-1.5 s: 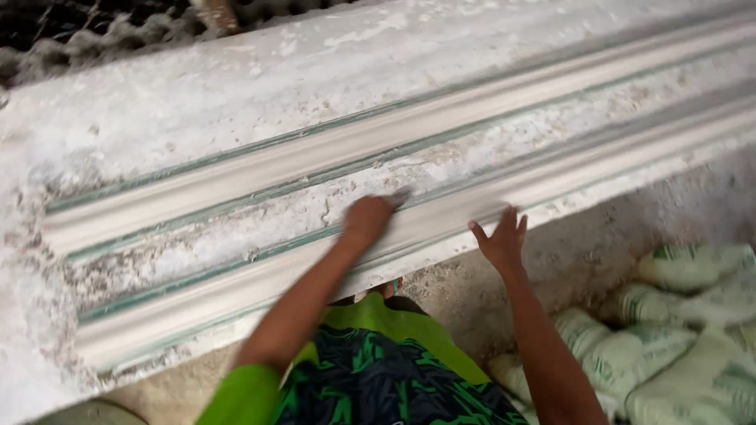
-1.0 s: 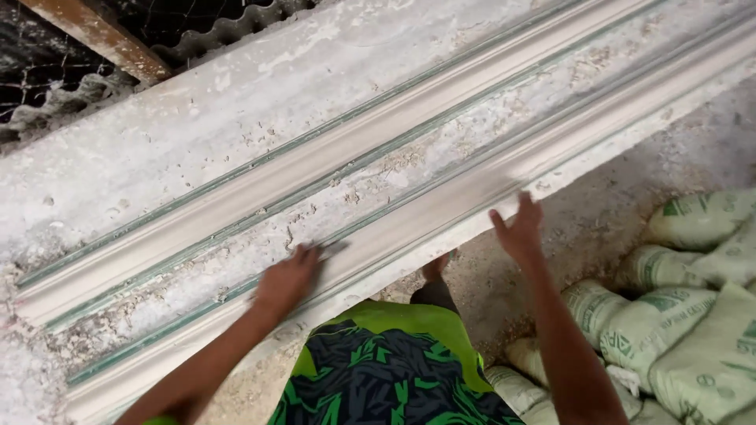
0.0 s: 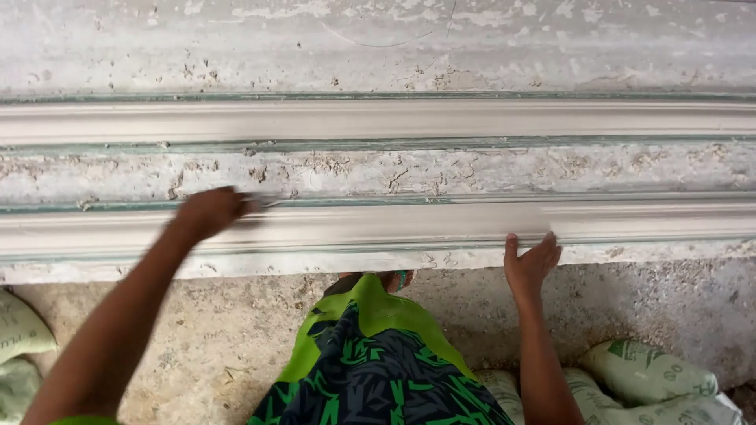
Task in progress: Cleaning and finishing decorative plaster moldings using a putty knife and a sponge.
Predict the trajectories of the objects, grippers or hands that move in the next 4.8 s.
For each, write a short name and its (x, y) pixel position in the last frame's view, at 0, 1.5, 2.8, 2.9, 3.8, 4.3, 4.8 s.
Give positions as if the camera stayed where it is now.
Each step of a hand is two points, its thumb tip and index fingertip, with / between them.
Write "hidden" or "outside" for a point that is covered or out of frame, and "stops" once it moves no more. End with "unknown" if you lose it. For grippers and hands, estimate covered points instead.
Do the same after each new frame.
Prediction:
plaster-caked putty knife with purple and yellow handle: (242, 205) (527, 189) (396, 199) (397, 198) (533, 201) (665, 212) (517, 196)
left hand: (250, 209)/(241, 210) (534, 187)/(532, 191) (411, 201)/(391, 208) (411, 195)/(382, 207) (534, 209)/(549, 204) (664, 215)/(668, 209) (532, 199)/(511, 204)
right hand: (511, 237)/(549, 235) (566, 260)/(576, 238) (638, 229)/(691, 222) (639, 230)/(693, 222) (744, 234)/outside (744, 231)/outside (747, 230)/outside

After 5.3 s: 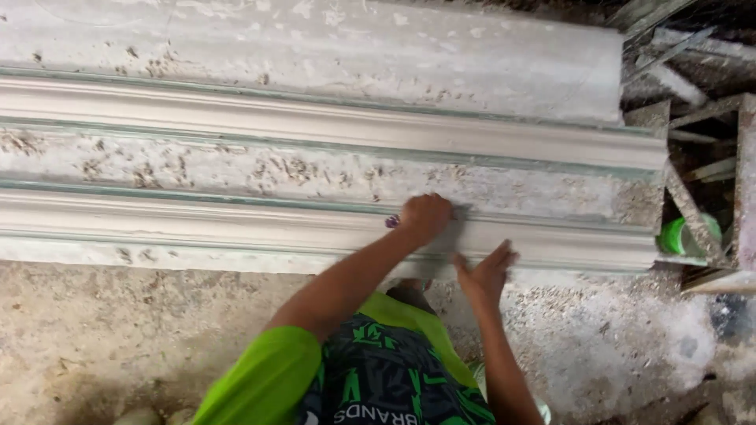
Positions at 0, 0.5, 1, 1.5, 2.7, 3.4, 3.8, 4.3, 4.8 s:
plaster-caked putty knife with purple and yellow handle: (430, 216) (355, 219) (431, 231) (360, 208) (396, 224) (475, 228) (542, 230) (522, 229) (615, 239)
left hand: (440, 215)/(435, 220) (367, 231)/(383, 220) (438, 231)/(444, 224) (365, 217)/(366, 215) (406, 225)/(409, 221) (475, 233)/(478, 232) (540, 235)/(541, 233) (521, 233)/(522, 233) (608, 243)/(611, 236)
right hand: (453, 255)/(508, 241) (573, 251)/(575, 260) (556, 259)/(610, 252) (560, 259)/(612, 253) (618, 263)/(671, 264) (612, 262)/(664, 261) (619, 260)/(676, 260) (625, 260)/(681, 261) (619, 265)/(677, 262)

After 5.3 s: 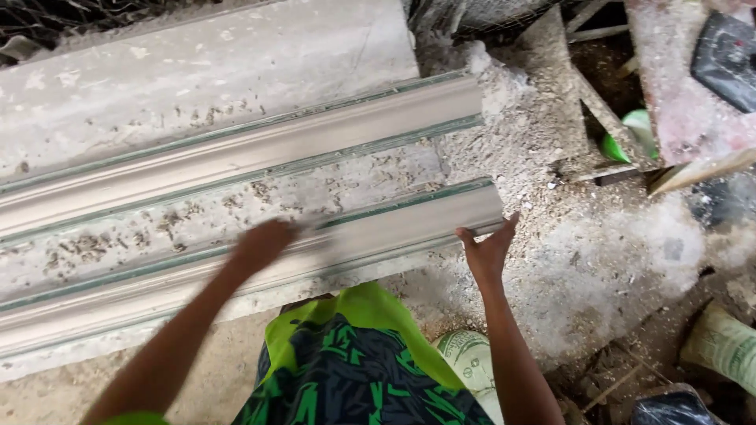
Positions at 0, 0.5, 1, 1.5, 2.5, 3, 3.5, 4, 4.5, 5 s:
plaster-caked putty knife with purple and yellow handle: (287, 233) (436, 187) (411, 195) (244, 251) outside outside outside outside outside outside
left hand: (287, 237)/(285, 235) (446, 190)/(438, 194) (412, 212)/(406, 208) (246, 242)/(257, 250) outside outside outside outside outside outside
right hand: (456, 232)/(517, 214) (460, 228)/(521, 212) (456, 229)/(512, 216) (387, 233)/(398, 216) outside outside outside outside outside outside

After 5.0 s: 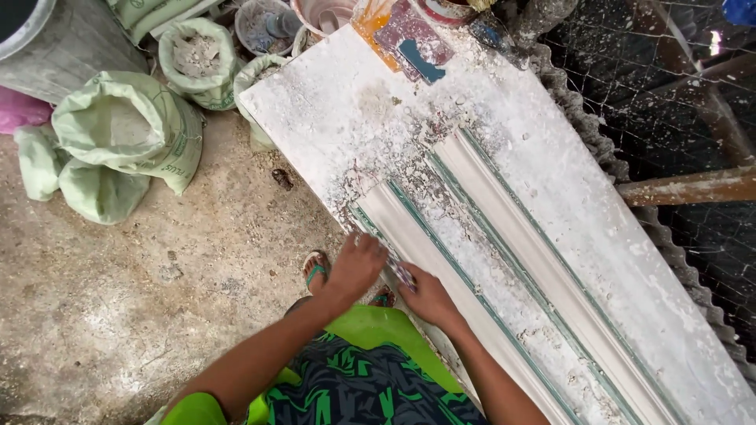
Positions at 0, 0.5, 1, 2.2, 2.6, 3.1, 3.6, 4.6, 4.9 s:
plaster-caked putty knife with purple and yellow handle: (384, 256) (369, 235) (342, 253) (427, 285) (368, 227) (471, 365) (416, 268) (467, 331) outside
left hand: (366, 264)/(380, 254) (347, 239)/(362, 228) (345, 262)/(353, 270) (418, 285)/(429, 290) (343, 215)/(369, 234) (453, 358)/(465, 373) (406, 273)/(412, 268) (455, 331)/(464, 329) outside
right hand: (392, 286)/(391, 263) (370, 259)/(372, 238) (335, 313)/(344, 271) (398, 382)/(402, 373) (378, 408)/(380, 398) (405, 392)/(411, 384) (392, 409)/(394, 399) outside/(484, 424) outside

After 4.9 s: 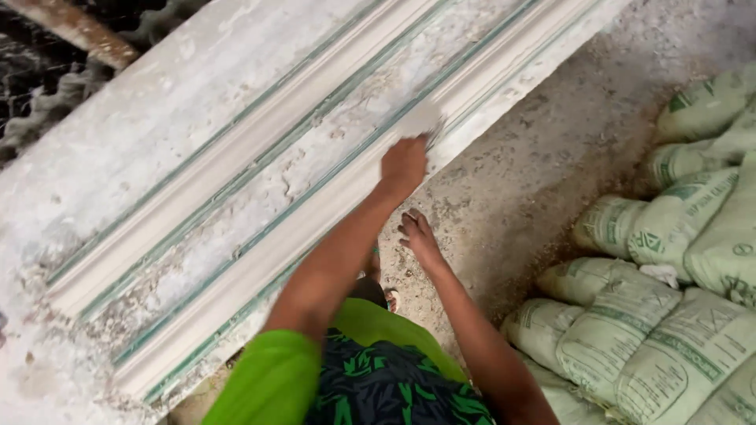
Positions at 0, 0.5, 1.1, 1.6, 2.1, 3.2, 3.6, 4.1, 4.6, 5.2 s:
plaster-caked putty knife with purple and yellow handle: (419, 148) (317, 250) (542, 58) (439, 134) (591, 6) outside outside outside outside outside
left hand: (425, 162)/(428, 140) (283, 281)/(326, 249) (531, 75)/(551, 59) (441, 151)/(439, 140) (597, 12)/outside outside (619, 4)/outside outside outside outside
right hand: (402, 213)/(411, 208) (456, 159)/(453, 160) (523, 128)/(492, 142) (554, 78)/(530, 90) (570, 57)/(536, 79) outside/(655, 1) outside outside outside outside

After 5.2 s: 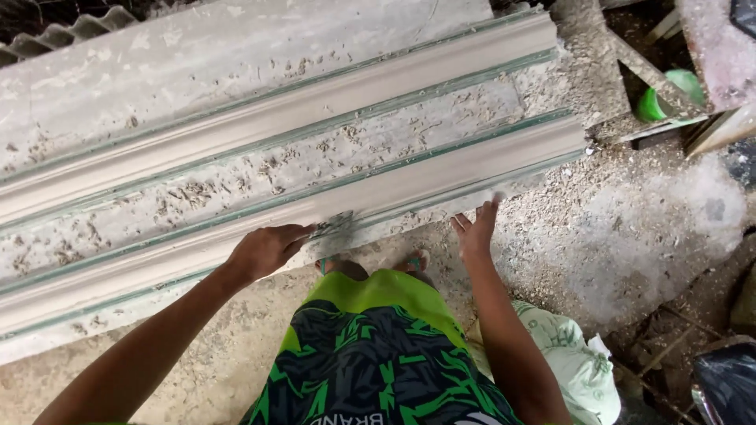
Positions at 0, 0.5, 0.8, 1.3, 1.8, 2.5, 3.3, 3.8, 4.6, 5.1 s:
plaster-caked putty knife with purple and yellow handle: (313, 231) (326, 225) (318, 228) (324, 227) (331, 226) (340, 223) (354, 216) (412, 199) (471, 178) (475, 185)
left hand: (302, 240)/(315, 231) (315, 236)/(320, 226) (308, 239)/(316, 231) (316, 238)/(324, 229) (318, 238)/(327, 229) (329, 233)/(337, 228) (345, 227)/(354, 216) (408, 215)/(412, 207) (469, 185)/(473, 177) (450, 196)/(487, 183)
right hand: (492, 203)/(501, 200) (483, 200)/(488, 195) (483, 198)/(486, 197) (485, 200)/(485, 194) (482, 197)/(483, 199) (483, 200)/(484, 197) (484, 203)/(481, 195) (488, 207)/(483, 197) (498, 208)/(486, 207) (538, 238)/(525, 234)

